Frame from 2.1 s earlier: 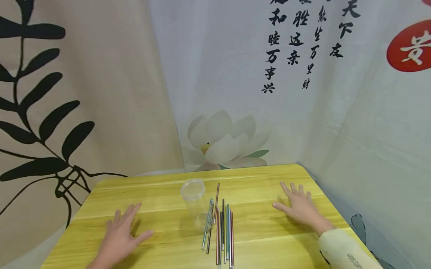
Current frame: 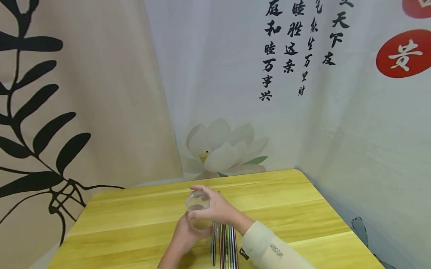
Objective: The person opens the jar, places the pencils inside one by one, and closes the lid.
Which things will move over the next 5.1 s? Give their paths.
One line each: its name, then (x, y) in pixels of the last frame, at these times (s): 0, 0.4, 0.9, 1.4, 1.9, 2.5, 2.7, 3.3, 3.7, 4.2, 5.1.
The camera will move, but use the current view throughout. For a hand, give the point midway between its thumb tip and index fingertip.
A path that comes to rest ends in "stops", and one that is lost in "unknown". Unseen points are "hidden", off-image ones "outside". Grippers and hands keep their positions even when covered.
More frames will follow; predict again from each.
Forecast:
clear round jar lid: (198, 201) (197, 202) (197, 203) (197, 203) (196, 205) (198, 203) (198, 203) (198, 204) (229, 185) (264, 211) (262, 213)
right hand: (185, 201) (188, 196) (192, 197) (197, 197) (188, 203) (196, 199) (199, 198) (186, 201) (220, 184) (255, 210) (256, 214)

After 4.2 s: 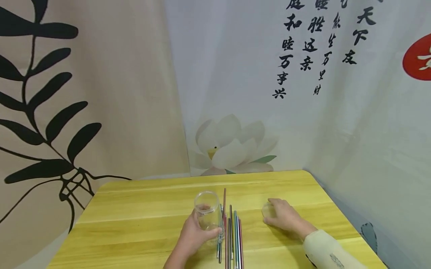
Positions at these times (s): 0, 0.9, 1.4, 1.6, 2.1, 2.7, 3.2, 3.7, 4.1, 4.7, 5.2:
right hand: (262, 210) (263, 214) (264, 215) (264, 216) (264, 213) (264, 215) (262, 210) (260, 208) (255, 217) (246, 216) (253, 210)

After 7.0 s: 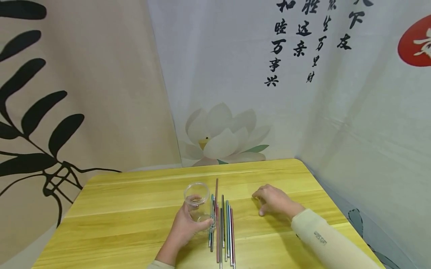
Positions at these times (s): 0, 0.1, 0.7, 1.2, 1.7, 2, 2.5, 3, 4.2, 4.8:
right hand: (253, 205) (254, 204) (255, 204) (253, 208) (239, 208) (237, 208) (238, 208) (246, 207) (233, 219) (220, 216)

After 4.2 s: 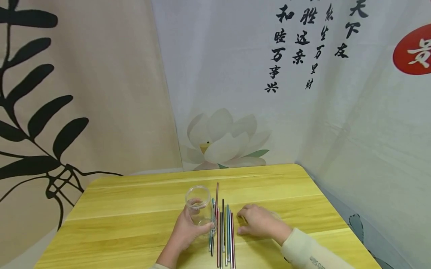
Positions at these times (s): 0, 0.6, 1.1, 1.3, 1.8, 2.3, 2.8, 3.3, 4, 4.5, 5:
teal pencil: (228, 233) (228, 234) (229, 234) (232, 234) (238, 235) (243, 237) (244, 238) (245, 240) (245, 237) (246, 234) (226, 209)
red pencil: (234, 242) (233, 243) (234, 242) (236, 242) (243, 242) (249, 242) (250, 242) stops
purple-gray pencil: (231, 239) (231, 239) (232, 239) (234, 239) (241, 239) (247, 240) (248, 241) (249, 242) (247, 239) stops
right hand: (234, 223) (220, 220) (220, 219) (223, 219) (225, 217) (224, 212) (223, 213) (221, 214) (220, 207) (222, 203) (229, 172)

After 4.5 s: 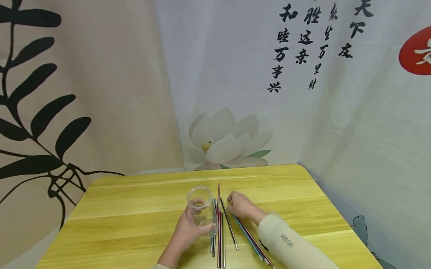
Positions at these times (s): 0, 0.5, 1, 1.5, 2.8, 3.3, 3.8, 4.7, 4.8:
teal pencil: (247, 235) (228, 210) (220, 175) (206, 204) (198, 207) stops
purple-gray pencil: (251, 239) (250, 238) (250, 238) (250, 238) (250, 238) (253, 235) (253, 234) (255, 228) (255, 229)
right hand: (223, 204) (231, 172) (233, 150) (203, 181) (232, 217) (232, 215) (233, 216) (236, 210) (236, 210)

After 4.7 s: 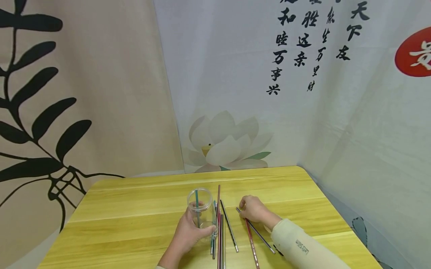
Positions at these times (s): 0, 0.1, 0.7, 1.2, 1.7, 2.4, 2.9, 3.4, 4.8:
red pencil: (251, 242) (251, 241) (244, 229) (228, 175) (209, 198) (211, 179) (207, 199) (205, 211) (204, 209)
right hand: (237, 212) (236, 212) (232, 190) (243, 148) (212, 166) (230, 156) (210, 181) (200, 195) (224, 231)

